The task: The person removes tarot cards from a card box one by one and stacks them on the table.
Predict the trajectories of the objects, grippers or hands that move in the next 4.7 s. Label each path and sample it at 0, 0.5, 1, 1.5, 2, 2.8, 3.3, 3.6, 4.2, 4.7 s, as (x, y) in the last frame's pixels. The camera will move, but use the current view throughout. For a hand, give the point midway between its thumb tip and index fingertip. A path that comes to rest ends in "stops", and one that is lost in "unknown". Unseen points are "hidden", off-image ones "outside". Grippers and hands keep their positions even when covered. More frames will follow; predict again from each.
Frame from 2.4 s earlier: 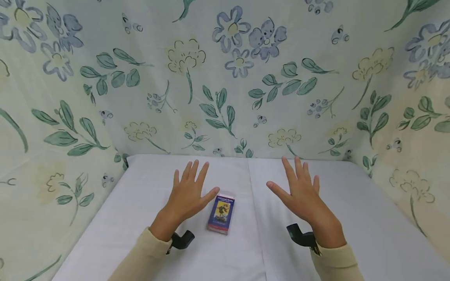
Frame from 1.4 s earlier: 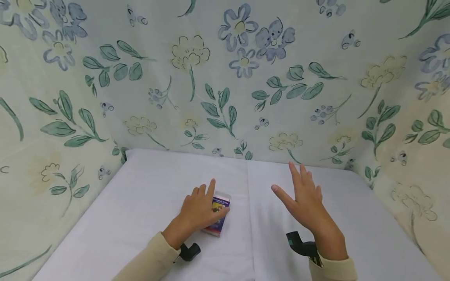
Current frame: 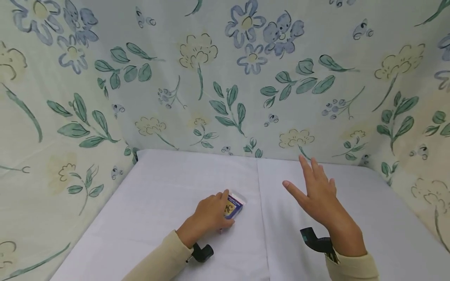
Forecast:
purple tarot card box: (229, 209) (227, 208) (228, 201) (232, 199) stops
right hand: (297, 170) (285, 170) (265, 177) (252, 190) (249, 198) (248, 201) stops

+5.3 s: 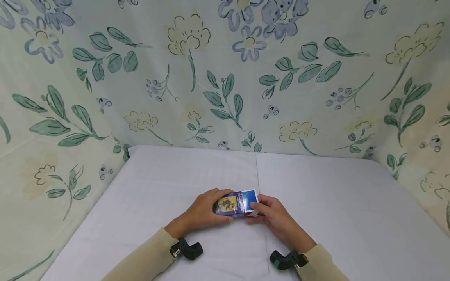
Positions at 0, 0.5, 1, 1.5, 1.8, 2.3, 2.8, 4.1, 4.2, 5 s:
blue picture tarot card: (249, 200) (253, 200) (256, 198) (258, 197) (259, 195) (260, 194) (262, 190) (287, 196) (288, 197) (289, 203)
right hand: (252, 203) (260, 201) (266, 200) (272, 196) (273, 194) (271, 193) (276, 189) (300, 189) (301, 191) (302, 198)

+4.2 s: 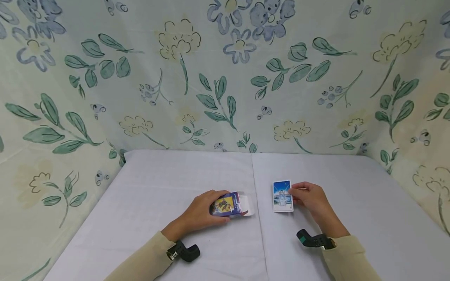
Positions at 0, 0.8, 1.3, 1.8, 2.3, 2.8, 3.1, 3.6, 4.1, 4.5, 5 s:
right hand: (295, 189) (296, 196) (296, 198) (295, 198) (294, 196) (294, 193) (294, 195) (293, 195) (278, 193) (260, 193) (246, 195)

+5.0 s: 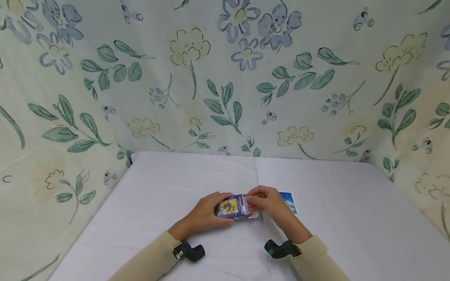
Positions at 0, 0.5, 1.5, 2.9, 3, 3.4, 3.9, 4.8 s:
right hand: (250, 197) (247, 201) (248, 202) (249, 201) (248, 204) (249, 207) (250, 207) (252, 211)

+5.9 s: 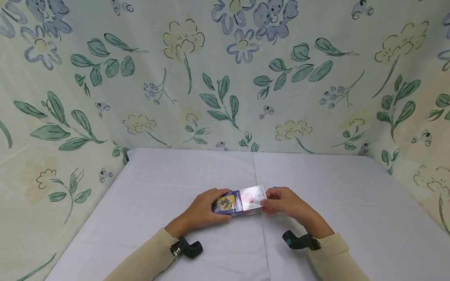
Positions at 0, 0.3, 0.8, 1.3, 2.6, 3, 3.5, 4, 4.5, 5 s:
white tarot card with red heart: (253, 197) (256, 196) (258, 192) (272, 183) (289, 186) (288, 193) (286, 199) stops
right hand: (265, 204) (269, 200) (275, 190) (286, 182) (303, 181) (300, 186) (298, 193) stops

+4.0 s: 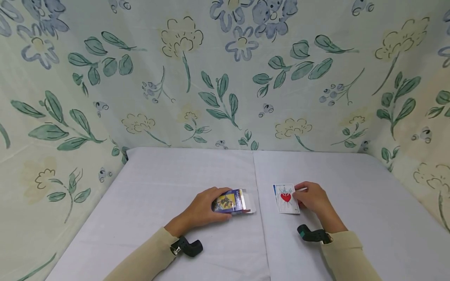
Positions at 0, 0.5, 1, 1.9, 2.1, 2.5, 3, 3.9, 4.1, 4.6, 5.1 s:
right hand: (299, 193) (298, 194) (298, 194) (298, 195) (296, 194) (295, 194) (295, 194) (295, 192) (292, 191) (277, 188) (266, 190)

